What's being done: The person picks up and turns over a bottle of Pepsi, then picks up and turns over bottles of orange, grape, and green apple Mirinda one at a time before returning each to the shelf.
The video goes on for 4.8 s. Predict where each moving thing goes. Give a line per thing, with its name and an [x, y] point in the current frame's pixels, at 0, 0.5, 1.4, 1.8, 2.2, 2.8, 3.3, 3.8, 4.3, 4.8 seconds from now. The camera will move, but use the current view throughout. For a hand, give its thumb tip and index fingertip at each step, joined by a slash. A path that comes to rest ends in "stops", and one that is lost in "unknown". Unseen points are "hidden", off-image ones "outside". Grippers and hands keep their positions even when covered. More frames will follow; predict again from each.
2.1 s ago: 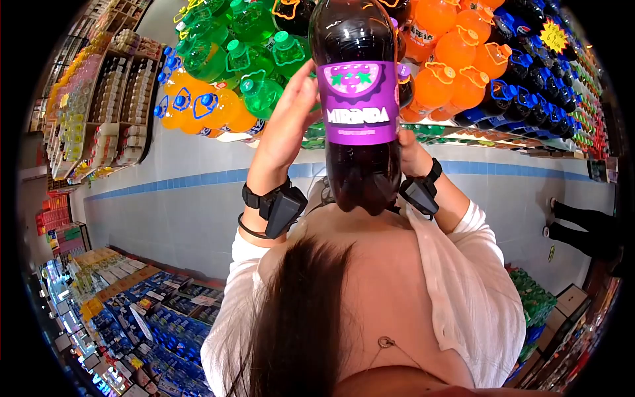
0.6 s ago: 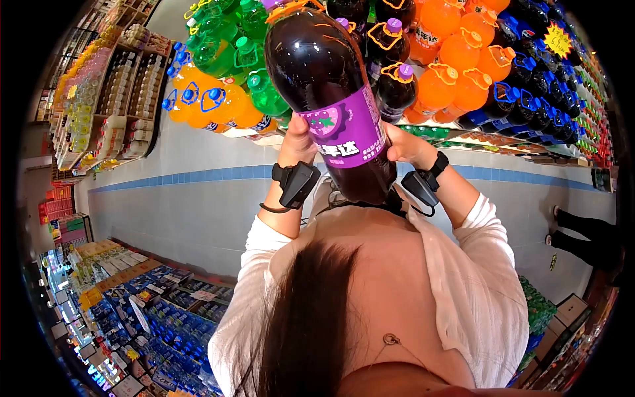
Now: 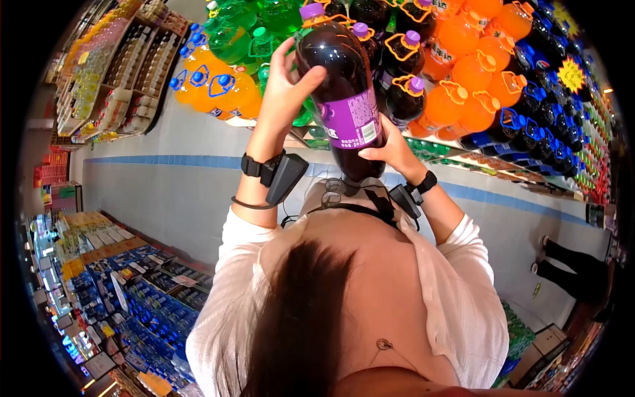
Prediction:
grape Mirinda bottle: [343, 104] [331, 103] [357, 121] [362, 113] [368, 105] [364, 101] [362, 102] [367, 100] stops
left hand: [324, 67]/[292, 39] [300, 50]/[307, 46] [373, 112]/[361, 90] [380, 99]/[369, 86] [383, 92]/[371, 79] [383, 86]/[369, 72] [385, 90]/[362, 68] [383, 77]/[375, 68] [379, 76]/[371, 67] [380, 77]/[367, 65]
right hand: [360, 154]/[360, 110] [363, 154]/[380, 103] [357, 157]/[367, 116] [355, 145]/[366, 120] [361, 130]/[360, 120] [360, 122]/[360, 125] [361, 122]/[360, 123] [361, 122]/[360, 120] [399, 108]/[393, 101] [395, 50]/[404, 36]

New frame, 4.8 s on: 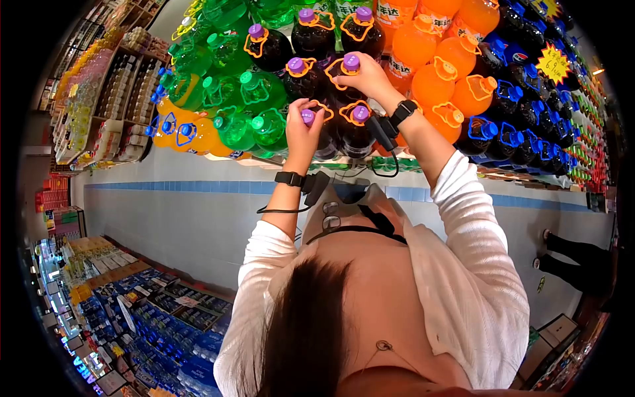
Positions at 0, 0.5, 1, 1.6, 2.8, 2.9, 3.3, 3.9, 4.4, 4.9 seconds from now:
grape Mirinda bottle: [348, 81] [353, 79] [365, 60] [367, 28] [384, 93] [381, 94] [374, 105] [370, 93] [370, 81] [382, 81]
left hand: [322, 112]/[307, 102] [319, 116]/[303, 95] [373, 93]/[345, 43] [393, 46]/outside [352, 54]/[378, 55] [352, 67]/[378, 67] [362, 84]/[376, 66] [361, 70]/[371, 57] [388, 64]/[363, 50] [320, 43]/[351, 47]
right hand: [336, 79]/[346, 60] [340, 68]/[345, 61] [354, 36]/[359, 26] outside [427, 114]/[379, 92] [426, 113]/[377, 94] [419, 122]/[368, 102] [409, 90]/[372, 87] [376, 124]/[388, 72] [416, 110]/[378, 94]

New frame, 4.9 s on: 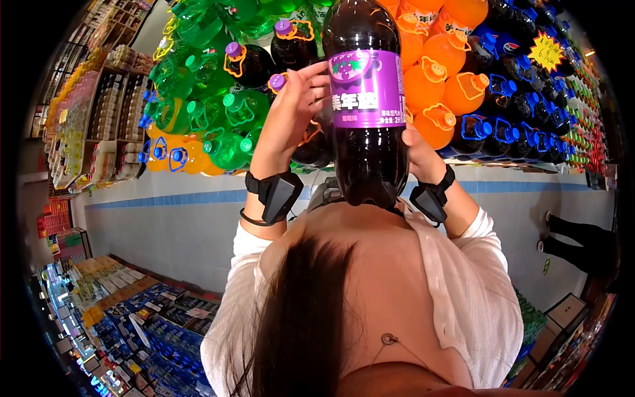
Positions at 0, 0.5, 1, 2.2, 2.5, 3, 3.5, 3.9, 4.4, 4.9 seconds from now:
grape Mirinda bottle: [366, 97] [374, 105] [349, 92] [337, 105] [340, 108] [340, 109] [342, 69] [343, 68] [342, 75] [347, 88]
left hand: [295, 69]/[330, 65] [312, 74]/[328, 64] [376, 104]/[341, 73] [293, 96]/[320, 70] [264, 25]/[284, 13] [309, 9]/outside outside [360, 22]/outside [361, 41]/[358, 23] [358, 72]/[348, 56]
right hand: [403, 132]/[364, 111] [414, 146]/[368, 112] [357, 151]/[386, 76] [392, 160]/[349, 115] [377, 166]/[358, 109] [368, 169]/[363, 104] [352, 105]/[342, 49] [358, 109]/[347, 58] [360, 108]/[347, 85] [357, 112]/[352, 106]

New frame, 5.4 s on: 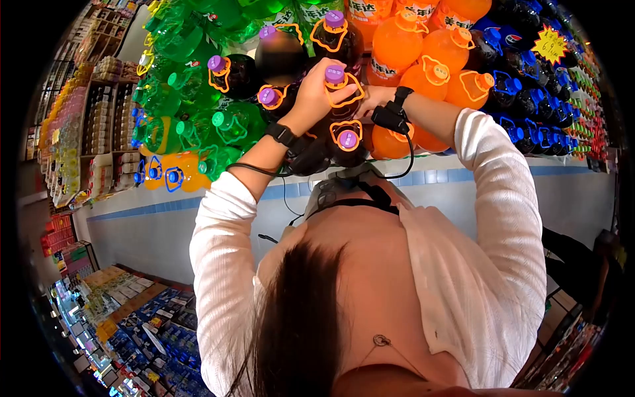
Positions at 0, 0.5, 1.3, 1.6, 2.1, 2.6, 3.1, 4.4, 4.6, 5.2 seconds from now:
grape Mirinda bottle: [277, 103] [277, 103] [277, 103] [277, 103] [277, 103] [277, 103] [278, 117] [261, 102] [239, 101] [242, 127]
left hand: [354, 88]/[343, 69] [349, 90]/[332, 69] [356, 97]/[333, 72] [350, 101]/[334, 71] [330, 75]/[322, 60] [288, 65]/[299, 62] [258, 109]/[248, 101] [280, 116]/[244, 86] [272, 107]/[203, 77] [320, 117]/[223, 46]
right hand: [355, 119]/[347, 113] [353, 113]/[349, 109] [349, 112]/[338, 94] [359, 99]/[348, 84] [421, 60]/[398, 49] [371, 69]/[351, 62] [272, 113]/[273, 82] [246, 101]/[246, 76] [218, 88]/[227, 58] [117, 108]/[142, 14]

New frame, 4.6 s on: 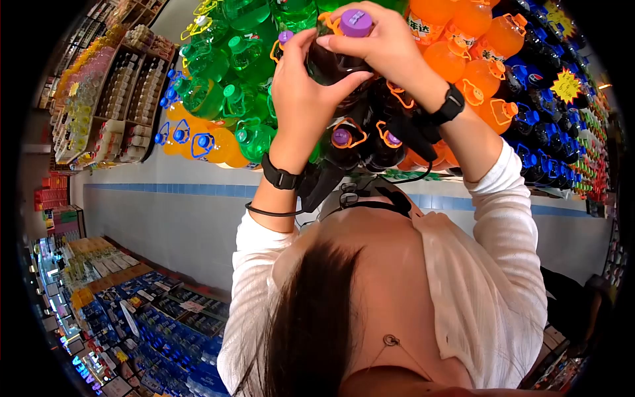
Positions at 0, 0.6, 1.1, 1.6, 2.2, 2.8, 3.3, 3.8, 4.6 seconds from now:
grape Mirinda bottle: [340, 62] [407, 56] [425, 91] [438, 94] [441, 115] [426, 130] [419, 133] [424, 137] [462, 135]
left hand: [363, 78]/[310, 30] [424, 89]/[366, 8] [451, 51]/[424, 2] [354, 155]/[364, 111] [345, 155]/[354, 129] [406, 123]/[400, 94] [412, 124]/[413, 106] [430, 134]/[418, 107] [416, 96]/[423, 92]
right hand: [325, 44]/[333, 25] outside [423, 114]/[437, 26] [456, 110]/[451, 69] [451, 136]/[452, 89] [436, 156]/[438, 96] [428, 157]/[439, 96] [426, 166]/[442, 109] [500, 158]/[454, 117]

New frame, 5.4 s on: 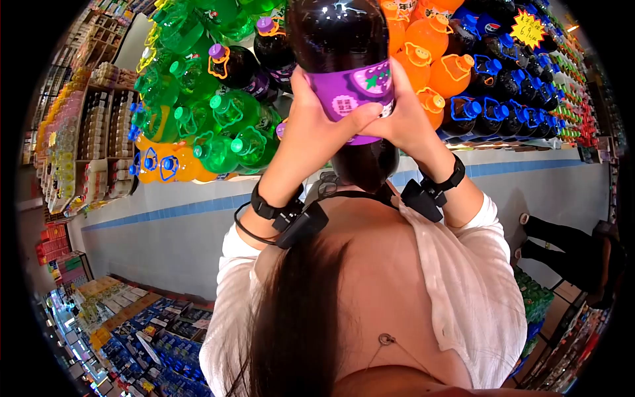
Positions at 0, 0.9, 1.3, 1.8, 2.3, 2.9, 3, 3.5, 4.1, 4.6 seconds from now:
grape Mirinda bottle: [349, 97] [302, 85] [301, 86] [307, 92] [311, 96] [249, 62] [248, 62] [260, 65] [279, 77] [279, 88]
left hand: [372, 105]/[331, 60] [245, 89]/[297, 56] [244, 85]/[286, 58] outside outside outside outside [246, 1]/[240, 5] [286, 51]/[276, 50] [285, 67]/[278, 65]
right hand: [347, 122]/[368, 55] [389, 134]/[332, 97] [377, 144]/[325, 96] [358, 159]/[338, 86] [351, 169]/[347, 81] [286, 104]/[271, 33] [283, 101]/[266, 39] [281, 101]/[275, 64] [282, 98]/[285, 62] [277, 109]/[283, 74]

